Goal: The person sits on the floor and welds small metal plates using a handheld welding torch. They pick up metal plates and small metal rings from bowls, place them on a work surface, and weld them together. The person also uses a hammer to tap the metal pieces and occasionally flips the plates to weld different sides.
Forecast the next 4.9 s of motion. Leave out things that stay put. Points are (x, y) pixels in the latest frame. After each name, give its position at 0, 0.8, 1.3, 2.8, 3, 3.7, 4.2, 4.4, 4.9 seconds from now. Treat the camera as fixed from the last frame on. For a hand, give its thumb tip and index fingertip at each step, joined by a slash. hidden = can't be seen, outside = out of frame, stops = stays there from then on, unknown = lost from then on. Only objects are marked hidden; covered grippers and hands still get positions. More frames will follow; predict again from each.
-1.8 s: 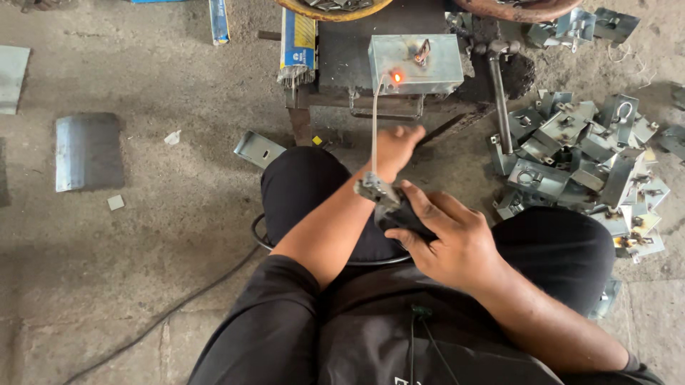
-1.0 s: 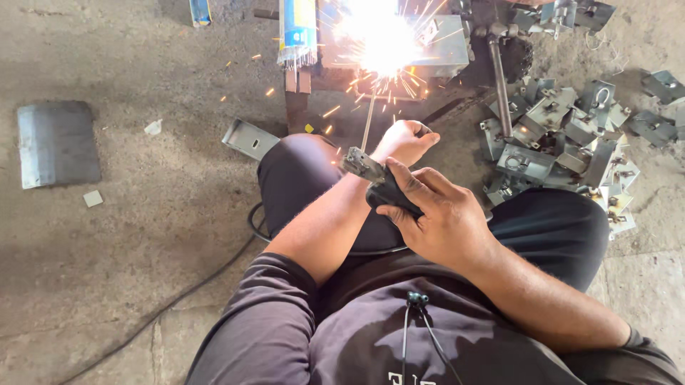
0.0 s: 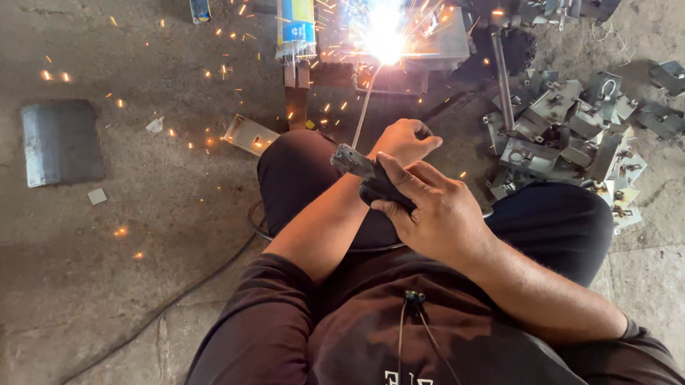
black welding electrode holder with rod and cable: (377, 181) (596, 173) (573, 177) (576, 137) (568, 136) (564, 138) (570, 137) (565, 136) (583, 140)
galvanized metal box with latch: (426, 38) (466, 45) (425, 57) (419, 68) (413, 67) stops
small metal tab with hole: hidden hidden hidden hidden (391, 129) (396, 164) (413, 150) (408, 146) (403, 115)
left hand: (436, 140)/(426, 141) (464, 129)/(472, 72) (424, 93)/(445, 56) (397, 88)/(382, 55) (408, 138)/(394, 126) (395, 162)/(395, 158) (411, 148)/(408, 146) (406, 145)/(406, 139) (395, 122)/(395, 121)
right hand: (374, 206)/(380, 150) (652, 169)/(613, 146) (606, 168)/(584, 154) (538, 149)/(601, 114) (533, 147)/(596, 111) (526, 152)/(588, 114) (531, 149)/(594, 114) (527, 150)/(591, 115) (544, 147)/(609, 118)

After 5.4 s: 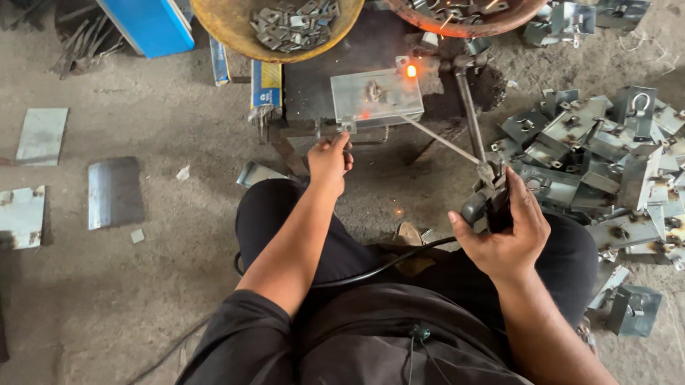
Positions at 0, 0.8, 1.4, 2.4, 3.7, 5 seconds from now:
black welding electrode holder with rod and cable: (489, 200) (465, 199) (465, 198) (474, 186) (339, 229) (337, 222)
small metal tab with hole: (348, 126) (342, 130) hidden hidden hidden (367, 113)
left hand: (345, 133)/(341, 142) (343, 131)/(340, 136) (341, 132)/(342, 138) (343, 132)/(342, 134) (408, 186)/(404, 179) (407, 182)/(409, 177)
right hand: (455, 210)/(512, 167) (436, 213)/(484, 168) (433, 212)/(480, 165) (439, 206)/(476, 172) (330, 249)/(330, 210) (336, 240)/(339, 199)

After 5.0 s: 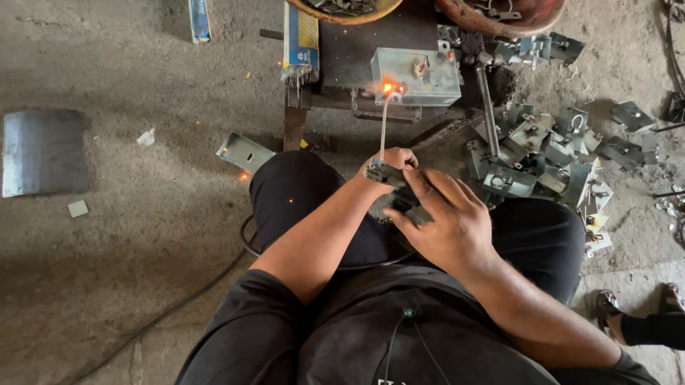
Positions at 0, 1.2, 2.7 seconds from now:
black welding electrode holder with rod and cable: (398, 192) (594, 244) (543, 367)
galvanized metal box with latch: (416, 77) (416, 77) (518, 146)
left hand: (415, 169)/(413, 165) (430, 256)/(435, 247) (478, 133)/(466, 139)
right hand: (390, 213)/(410, 168) (629, 237)/(603, 225) (545, 359)/(538, 363)

